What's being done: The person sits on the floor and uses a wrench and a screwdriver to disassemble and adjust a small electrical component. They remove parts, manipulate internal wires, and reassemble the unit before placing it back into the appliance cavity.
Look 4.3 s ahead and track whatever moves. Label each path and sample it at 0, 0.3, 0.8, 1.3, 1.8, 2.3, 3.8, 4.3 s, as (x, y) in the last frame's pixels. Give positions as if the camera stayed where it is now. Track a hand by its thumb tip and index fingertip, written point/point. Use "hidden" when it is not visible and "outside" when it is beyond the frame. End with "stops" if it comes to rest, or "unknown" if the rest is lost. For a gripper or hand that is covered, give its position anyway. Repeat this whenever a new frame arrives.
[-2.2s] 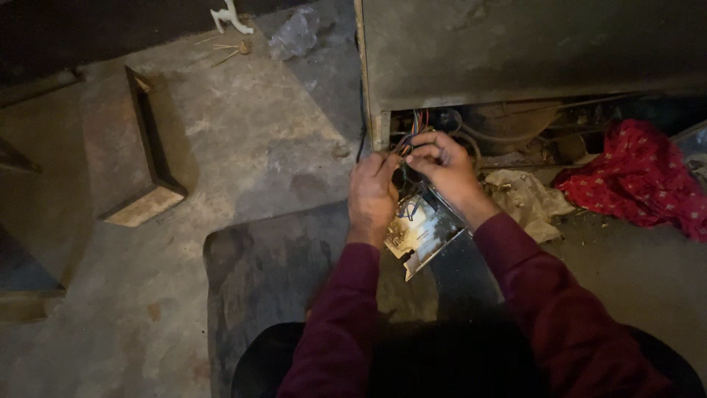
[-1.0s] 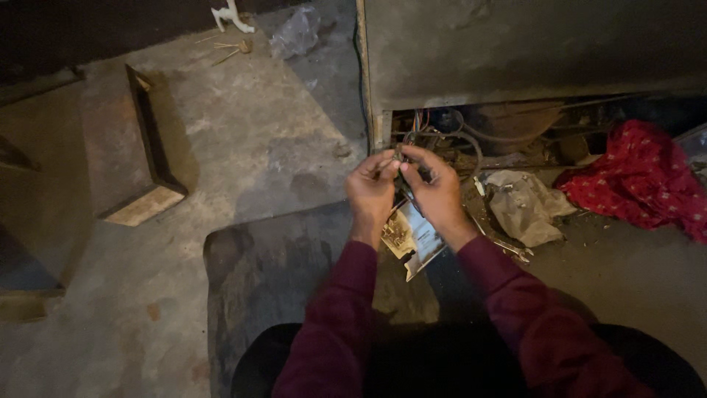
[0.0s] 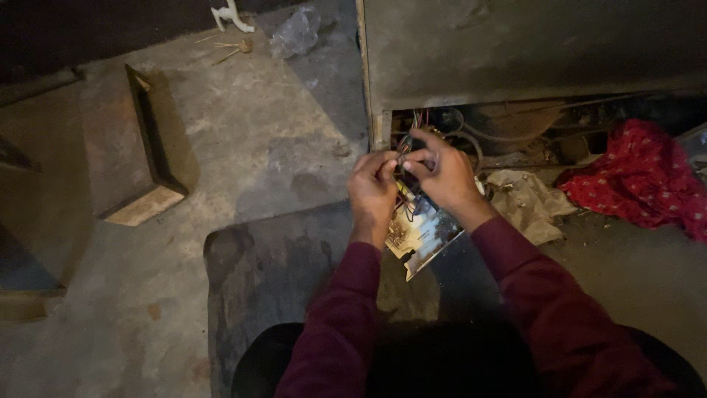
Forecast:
cream plastic electrical box: (421, 234) (421, 234) (421, 234) (421, 234) (421, 234) (421, 234) (421, 234) (418, 214)
left hand: (390, 161)/(392, 152) (388, 161)/(393, 153) (386, 168)/(394, 154) (395, 179)/(402, 154) (404, 164)/(393, 150) (396, 174)/(400, 164) (408, 163)/(408, 158) (378, 194)/(367, 168)
right hand: (408, 166)/(414, 129) (407, 165)/(415, 129) (407, 167)/(413, 130) (411, 164)/(408, 137) (409, 163)/(403, 148) (412, 165)/(406, 156) (421, 193)/(424, 158) (431, 249)/(420, 235)

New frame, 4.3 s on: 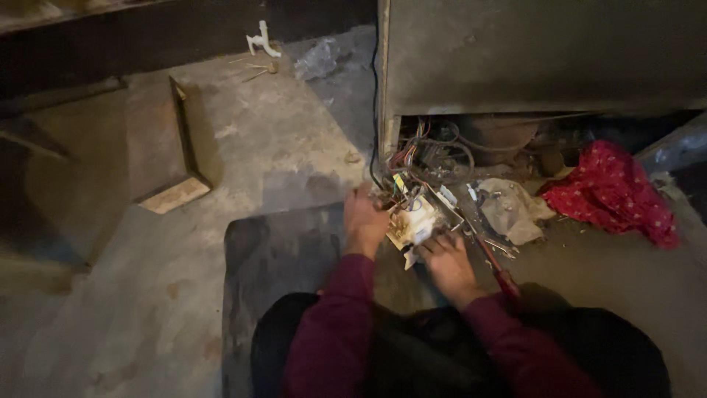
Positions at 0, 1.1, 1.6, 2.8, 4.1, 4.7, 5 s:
cream plastic electrical box: (415, 227) (416, 235) (434, 216) (437, 179) (423, 174) (420, 214) (413, 212)
black power cord: (374, 127) (346, 129) (357, 135) (345, 101) stops
left hand: (381, 205)/(372, 182) (390, 191)/(385, 183) (434, 225)/(423, 212) (413, 192)/(411, 191) (457, 178)/(439, 168) (401, 197)/(410, 206) (398, 202)/(404, 207)
right hand: (427, 260)/(417, 247) (431, 271)/(439, 252) (446, 244)/(467, 227) (461, 165)/(482, 135) (438, 225)/(450, 176) (432, 178)/(430, 166) (403, 186)/(403, 179)

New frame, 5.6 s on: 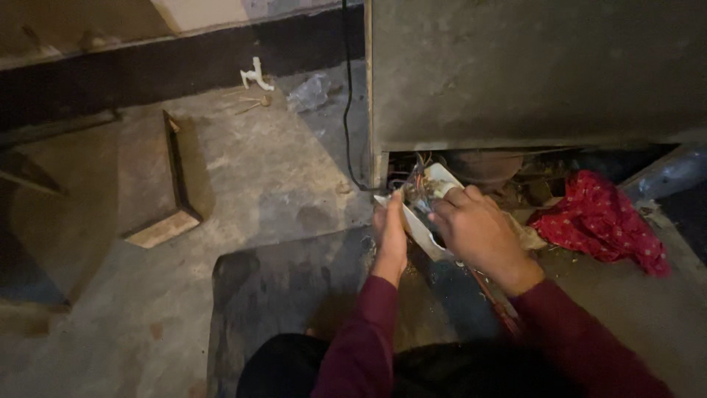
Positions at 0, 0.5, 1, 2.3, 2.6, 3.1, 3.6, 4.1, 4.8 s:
cream plastic electrical box: (426, 213) (433, 184) (426, 173) (428, 176) (429, 187) (428, 175) (433, 171) (426, 166) (426, 158)
bundle of colored wires: (419, 185) (419, 158) (428, 154) (412, 155) (410, 170) (410, 154) hidden hidden hidden
left hand: (396, 191)/(405, 195) (404, 153)/(401, 168) (401, 170)/(424, 175) (410, 171)/(386, 171) (396, 177)/(389, 173) (409, 182)/(387, 169) (411, 182)/(410, 159) (404, 168)/(386, 146) (402, 155)/(379, 143)
right hand: (432, 221)/(434, 204) (446, 231)/(446, 184) (422, 211)/(421, 173) (443, 194)/(462, 182) (446, 213)/(464, 196) (442, 186)/(469, 161) (445, 180)/(473, 162) (441, 177)/(469, 162) (437, 164)/(450, 165)

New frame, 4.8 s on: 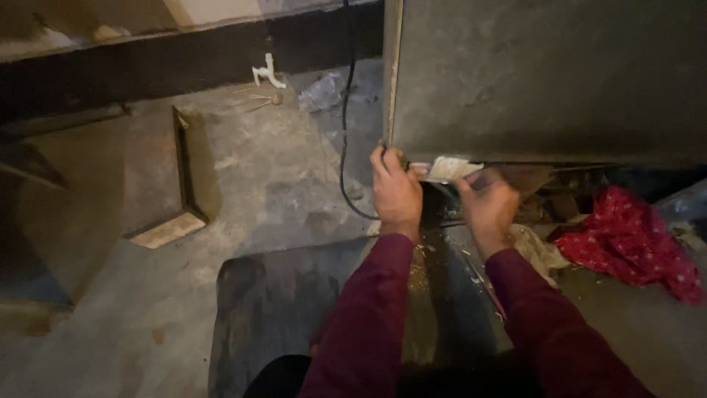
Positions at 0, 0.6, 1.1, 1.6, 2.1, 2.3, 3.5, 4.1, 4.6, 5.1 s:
left hand: (418, 166)/(395, 151) (442, 191)/(424, 169) (454, 177)/(422, 158) (448, 175)/(427, 165) (444, 172)/(426, 163) (442, 171)/(424, 164) (450, 178)/(424, 173) (449, 183)/(422, 176) (447, 177)/(420, 170) (445, 177)/(421, 174)
right hand: (455, 178)/(468, 179) (466, 181)/(477, 178) (463, 178)/(471, 171) (458, 177)/(467, 170) (455, 178)/(465, 170) (462, 205)/(472, 194) (454, 291)/(466, 266) (413, 270)/(414, 268) (431, 254)/(432, 242) (460, 173)/(462, 165)

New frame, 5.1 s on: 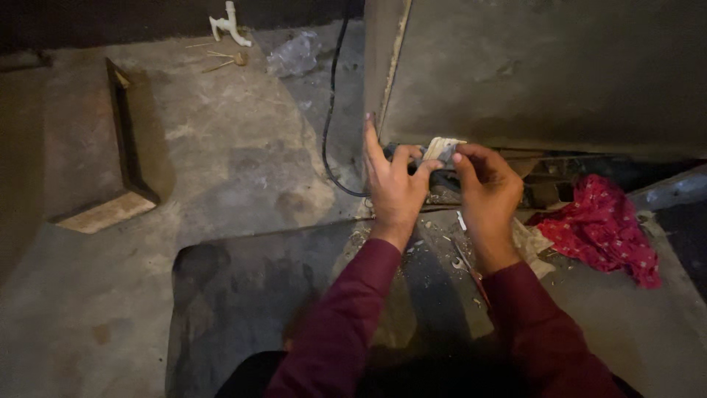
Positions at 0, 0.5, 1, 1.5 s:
left hand: (440, 161)/(414, 157) (440, 162)/(414, 156) (437, 173)/(421, 146) (435, 154)/(441, 133)

